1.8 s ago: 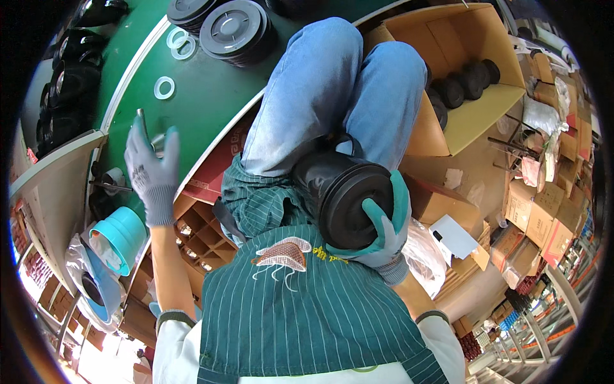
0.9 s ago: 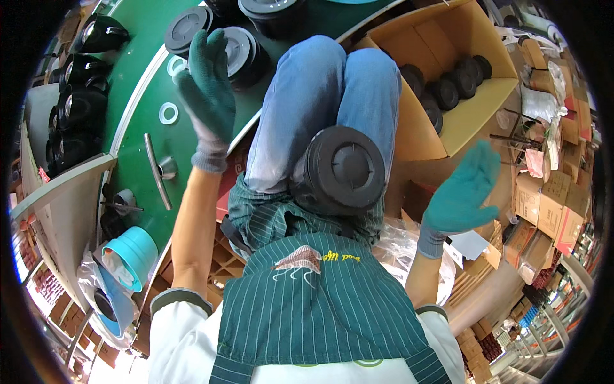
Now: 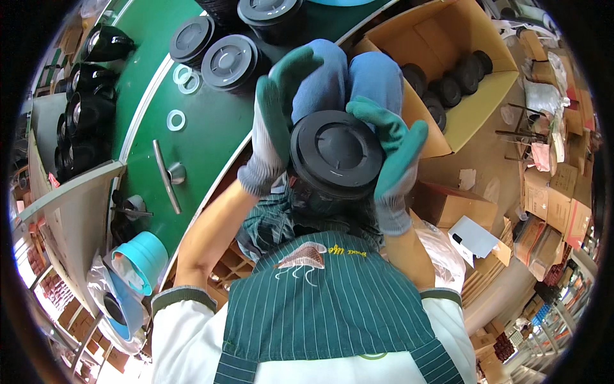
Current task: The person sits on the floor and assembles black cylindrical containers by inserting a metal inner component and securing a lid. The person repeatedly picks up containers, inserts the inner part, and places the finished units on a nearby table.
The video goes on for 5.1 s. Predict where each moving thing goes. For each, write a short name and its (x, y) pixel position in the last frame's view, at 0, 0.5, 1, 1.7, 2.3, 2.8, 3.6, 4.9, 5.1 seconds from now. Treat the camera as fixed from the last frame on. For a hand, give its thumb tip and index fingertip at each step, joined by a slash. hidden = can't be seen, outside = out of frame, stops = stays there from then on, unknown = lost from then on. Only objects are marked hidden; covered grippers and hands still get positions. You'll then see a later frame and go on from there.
black plastic jug shell: (331, 182) (331, 174) (331, 174) (343, 175) (354, 192) (343, 178) (353, 186) (303, 231) (245, 198)
round black screw lid: (337, 152) (334, 136) (334, 136) (362, 144) (375, 166) (349, 141) (355, 174) (360, 164) (314, 41)
shiny silver inner flask: hidden hidden hidden hidden hidden hidden hidden (312, 235) (253, 193)
left hand: (256, 82)/(304, 52) (235, 99)/(270, 70) (283, 96)/(290, 56) (263, 85)/(322, 64) (348, 89)/(356, 48) (301, 74)/(297, 41) (356, 166)/(357, 104) (288, 167)/(309, 150) (240, 158)/(259, 148)
right hand: (418, 130)/(372, 111) (433, 115)/(421, 93) (413, 113)/(366, 104) (425, 126)/(389, 124) (463, 158)/(401, 137) (444, 145)/(414, 111) (340, 213)/(363, 130) (350, 288)/(315, 267) (288, 58)/outside

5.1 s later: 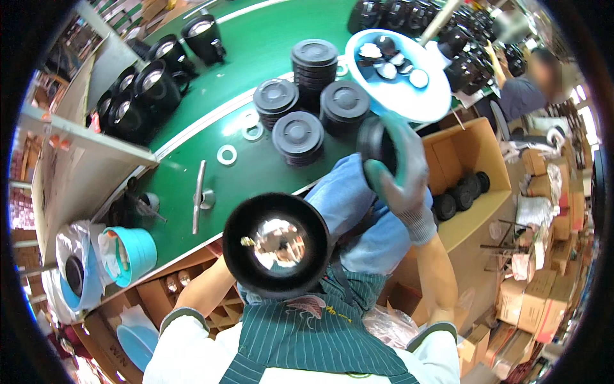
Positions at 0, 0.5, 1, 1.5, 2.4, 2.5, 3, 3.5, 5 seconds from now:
black plastic jug shell: (276, 245) (259, 200) (262, 248) (197, 199) (107, 320) stops
round black screw lid: (376, 154) (298, 126) (303, 123) stops
shiny silver inner flask: (278, 245) (232, 192) (279, 219) (332, 218) (248, 250) (243, 251) (209, 296) (176, 303) (198, 285)
left hand: (279, 213)/(298, 211) (198, 189)/(218, 176) (266, 267)/(245, 186) (156, 211)/(126, 189) (83, 307)/(76, 302) (141, 283)/(115, 261) (238, 260)/(209, 233) (201, 256)/(172, 236) (252, 282)/(209, 245)
right hand: (369, 165)/(395, 116) (284, 143)/(283, 102) (312, 210)/(289, 205) (351, 205)/(320, 200) (297, 189)/(264, 197) (295, 192)/(265, 197) (269, 228)/(263, 199) (258, 216)/(233, 223) (236, 278)/(222, 230)

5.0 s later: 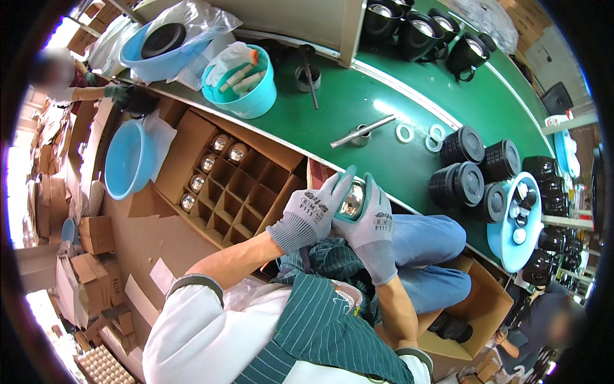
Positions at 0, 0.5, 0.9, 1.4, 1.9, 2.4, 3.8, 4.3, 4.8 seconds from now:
round black screw lid: (469, 183) (469, 183) (469, 183) (469, 183) (469, 183) (469, 183) (469, 183) (470, 183) (468, 216)
shiny silver inner flask: (349, 199) (226, 179) (219, 170) (237, 159) hidden hidden hidden hidden hidden
black jug with silver liner: (467, 55) (467, 55) (467, 55) (467, 55) (467, 55) (469, 57) (427, 233) (400, 183) (426, 191)
left hand: (335, 231)/(348, 172) (244, 192)/(218, 178) (232, 179)/(206, 185) (330, 176)/(335, 157) (417, 145)/(426, 123) (460, 60)/(467, 51) (403, 229)/(412, 217) (403, 179)/(403, 177) (406, 178)/(408, 179)
right hand: (332, 216)/(371, 176) (318, 202)/(330, 175) (371, 225)/(382, 196) (364, 236)/(378, 213) (402, 283)/(417, 266) (429, 272)/(438, 260) (418, 295)/(450, 279) (455, 190)/(490, 166) (455, 234)/(490, 195)

